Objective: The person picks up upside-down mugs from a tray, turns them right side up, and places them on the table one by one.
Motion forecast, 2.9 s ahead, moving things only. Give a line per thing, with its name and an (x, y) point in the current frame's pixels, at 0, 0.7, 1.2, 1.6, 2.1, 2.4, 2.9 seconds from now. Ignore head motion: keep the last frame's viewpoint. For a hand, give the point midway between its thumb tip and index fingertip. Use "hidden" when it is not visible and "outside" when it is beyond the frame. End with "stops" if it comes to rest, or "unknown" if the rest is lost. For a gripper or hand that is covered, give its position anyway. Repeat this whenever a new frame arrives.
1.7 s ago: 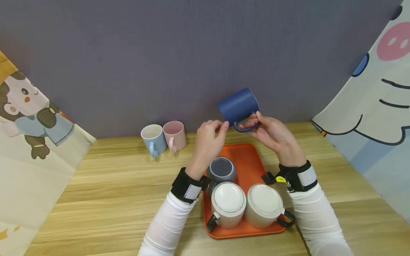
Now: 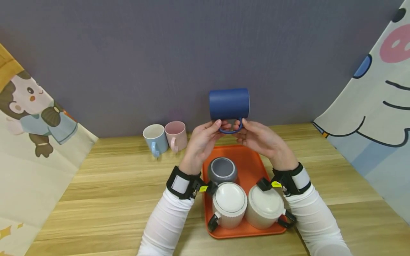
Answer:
dark blue mug: (229, 104) (231, 103) (228, 103) (218, 101) (206, 109) (204, 113) (202, 119)
left hand: (225, 121) (224, 119) (221, 120) (216, 118) (207, 122) (205, 126) (204, 131)
right hand: (242, 124) (240, 123) (239, 124) (251, 119) (264, 119) (268, 124) (267, 141)

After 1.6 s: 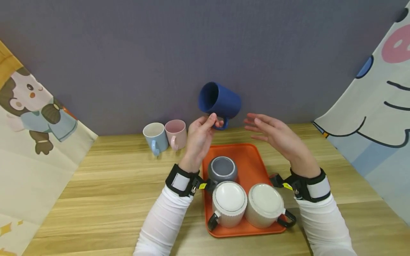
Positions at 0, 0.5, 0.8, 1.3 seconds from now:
dark blue mug: (219, 100) (207, 107) (205, 111) (203, 118)
left hand: (217, 117) (207, 121) (206, 125) (204, 130)
right hand: (252, 118) (265, 118) (268, 123) (267, 140)

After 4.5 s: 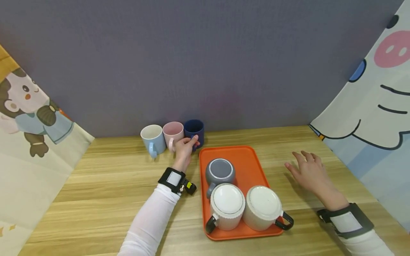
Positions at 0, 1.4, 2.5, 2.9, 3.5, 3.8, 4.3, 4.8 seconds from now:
left hand: (197, 139) (194, 150) (209, 182) (211, 189) (216, 191) (216, 187) (214, 186) (212, 186)
right hand: (294, 159) (282, 157) (269, 155) (264, 154) (259, 155) (259, 156) (260, 154) (257, 150)

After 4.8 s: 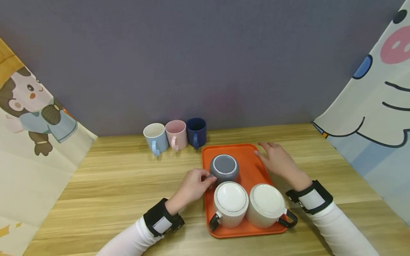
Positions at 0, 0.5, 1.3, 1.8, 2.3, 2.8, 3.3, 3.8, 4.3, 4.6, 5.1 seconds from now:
gray mug with white interior: (225, 169) (223, 166) (216, 133) (219, 120) (221, 110) (224, 102) (229, 95) (236, 93) (239, 93) stops
left hand: (216, 183) (213, 176) (208, 144) (212, 130) (214, 121) (216, 114) (220, 109) (227, 109) (232, 110) stops
right hand: (260, 148) (256, 143) (254, 137) (247, 129) (246, 126) (240, 126) (238, 123) (239, 119) (242, 116) (244, 114) (245, 113)

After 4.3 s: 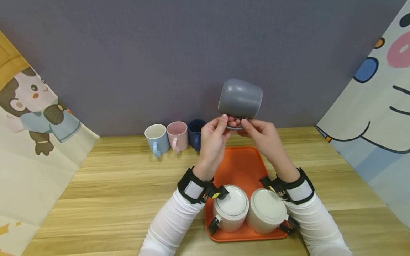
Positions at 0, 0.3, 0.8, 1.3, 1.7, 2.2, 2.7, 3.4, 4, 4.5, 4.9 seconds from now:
gray mug with white interior: (240, 99) (241, 100) (241, 99) (237, 98) (235, 97) (234, 98) (237, 98) (242, 101) (238, 108) (235, 114) (234, 118)
left hand: (231, 116) (234, 118) (233, 119) (235, 122) (236, 123) (238, 126) (230, 124) (210, 139) (202, 155) (194, 160) (188, 161)
right hand: (242, 123) (245, 121) (245, 121) (247, 119) (250, 118) (254, 117) (257, 114) (256, 115) (250, 118) (243, 123) (239, 127)

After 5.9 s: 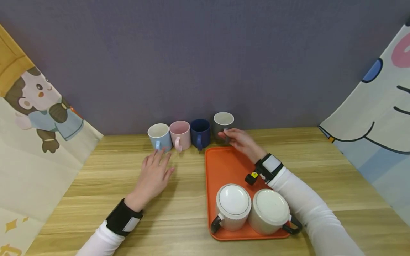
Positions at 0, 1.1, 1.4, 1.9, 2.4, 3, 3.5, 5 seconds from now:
left hand: (173, 162) (163, 161) (163, 162) (164, 162) (169, 160) (175, 159) (183, 157) (198, 156)
right hand: (227, 131) (224, 136) (223, 136) (229, 138) (250, 140) (267, 163) (278, 178) (295, 225)

